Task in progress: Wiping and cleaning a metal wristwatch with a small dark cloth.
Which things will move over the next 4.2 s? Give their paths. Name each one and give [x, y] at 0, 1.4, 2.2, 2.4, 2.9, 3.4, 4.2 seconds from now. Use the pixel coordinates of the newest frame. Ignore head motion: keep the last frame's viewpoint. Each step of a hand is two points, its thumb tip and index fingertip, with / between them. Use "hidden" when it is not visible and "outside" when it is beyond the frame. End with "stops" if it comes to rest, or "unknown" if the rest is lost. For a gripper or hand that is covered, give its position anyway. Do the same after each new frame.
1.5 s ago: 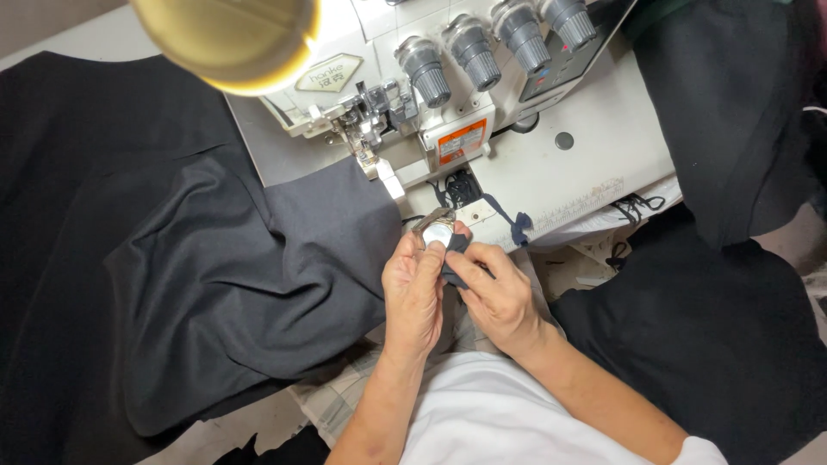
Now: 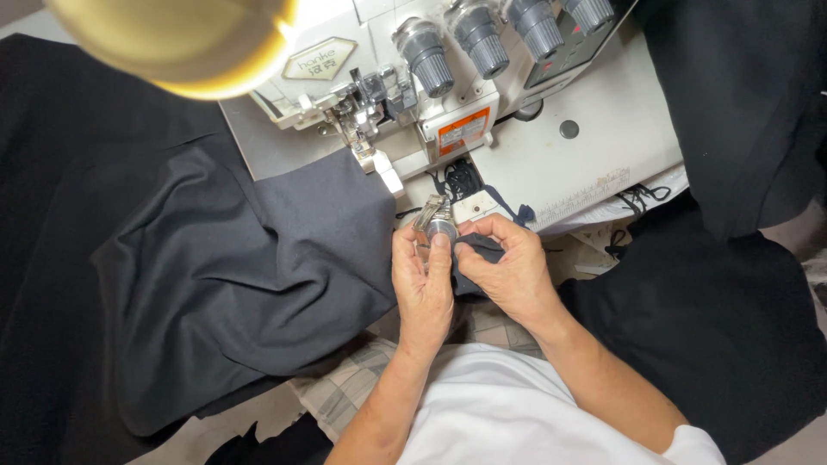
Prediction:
right hand: [453, 250]/[458, 236] [450, 242]/[463, 242] [465, 238]/[470, 233] [457, 248]/[461, 238] [459, 240]/[461, 232] [457, 240]/[464, 236] [454, 233]/[464, 236]

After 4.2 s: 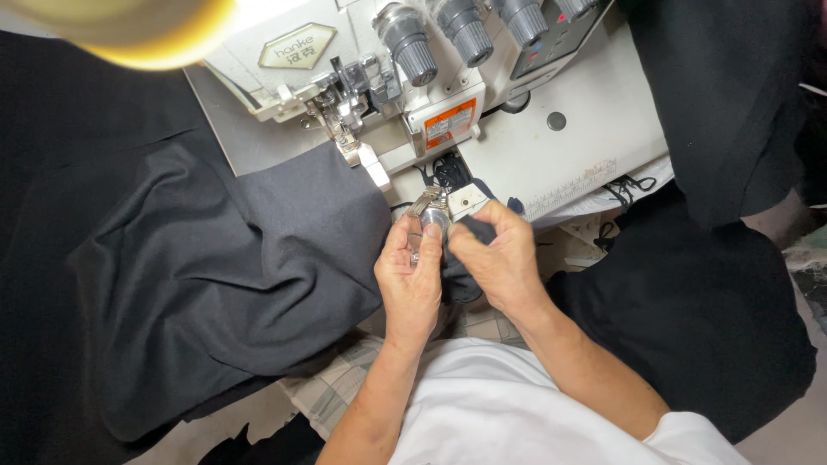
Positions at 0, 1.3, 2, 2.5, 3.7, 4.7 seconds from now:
metal wristwatch: [430, 217] [434, 229] [451, 251] [411, 244] [453, 252] [467, 279]
small dark cloth: [468, 253] [484, 268] [510, 262] [493, 241] [491, 245] [493, 261]
left hand: [433, 227]/[427, 208] [438, 241]/[402, 182] [438, 257]/[439, 244] [422, 247]/[418, 237] [425, 241]/[428, 211] [441, 278]/[456, 265]
right hand: [444, 225]/[454, 229] [458, 250]/[457, 250] [490, 222]/[480, 229] [490, 220]/[478, 204] [467, 229]/[460, 231] [481, 266]/[473, 270]

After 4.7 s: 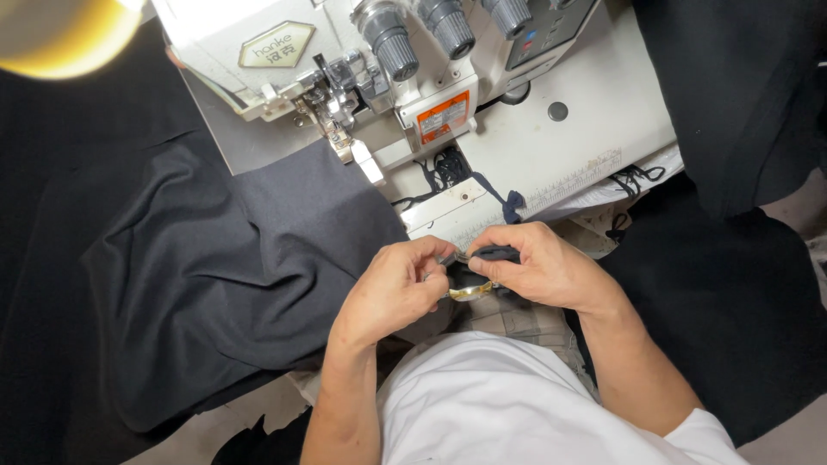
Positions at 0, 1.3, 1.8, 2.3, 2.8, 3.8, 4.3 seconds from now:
metal wristwatch: [465, 279] [459, 265] [458, 263] [464, 264] [461, 261] [463, 277] [460, 281]
small dark cloth: [491, 261] [479, 252] [483, 247] [493, 243] [494, 241] [489, 254] [486, 256]
left hand: [439, 279]/[454, 265] [451, 250]/[461, 239] [450, 248]/[461, 241] [449, 247]/[462, 244] [444, 244]/[457, 249] [442, 246]/[452, 259] [439, 247]/[450, 262]
right hand: [479, 266]/[471, 270] [459, 249]/[465, 246] [461, 253]/[469, 247] [472, 255]/[475, 245] [476, 256]/[468, 241] [472, 264]/[472, 255] [462, 263]/[464, 259]

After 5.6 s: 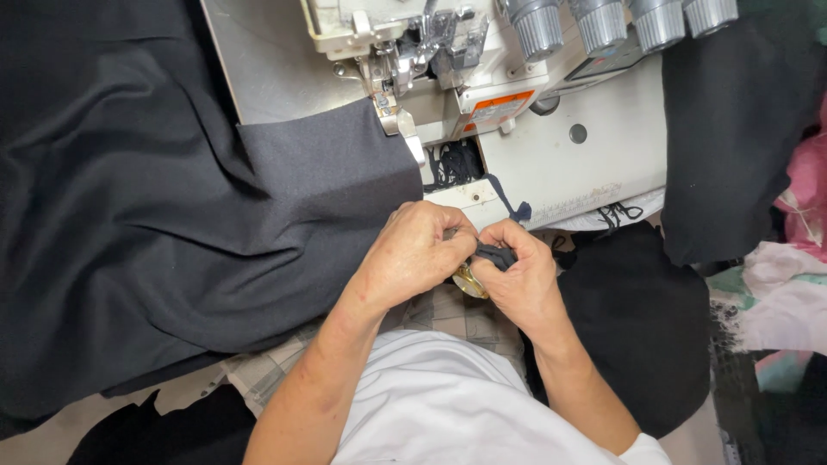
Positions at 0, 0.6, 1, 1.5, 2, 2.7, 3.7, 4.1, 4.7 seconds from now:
metal wristwatch: [469, 275] [472, 268] [484, 253] [514, 228] [531, 222] [499, 242] [493, 250] [495, 251] [497, 242]
small dark cloth: [495, 256] [495, 245] [506, 232] [566, 240] [569, 265] [545, 244] [529, 259] stops
left hand: [459, 236]/[464, 257] [472, 235]/[476, 250] [474, 220]/[485, 229] [487, 195]/[506, 181] [518, 247]/[535, 185] [519, 261]/[524, 240] [505, 273]/[514, 269] stops
right hand: [479, 263]/[477, 254] [482, 247]/[482, 247] [499, 235]/[486, 231] [560, 210]/[546, 192] [553, 263]/[550, 239] [525, 251]/[524, 226] [505, 272]/[513, 259] [512, 259]/[513, 253] [506, 248]/[515, 258]

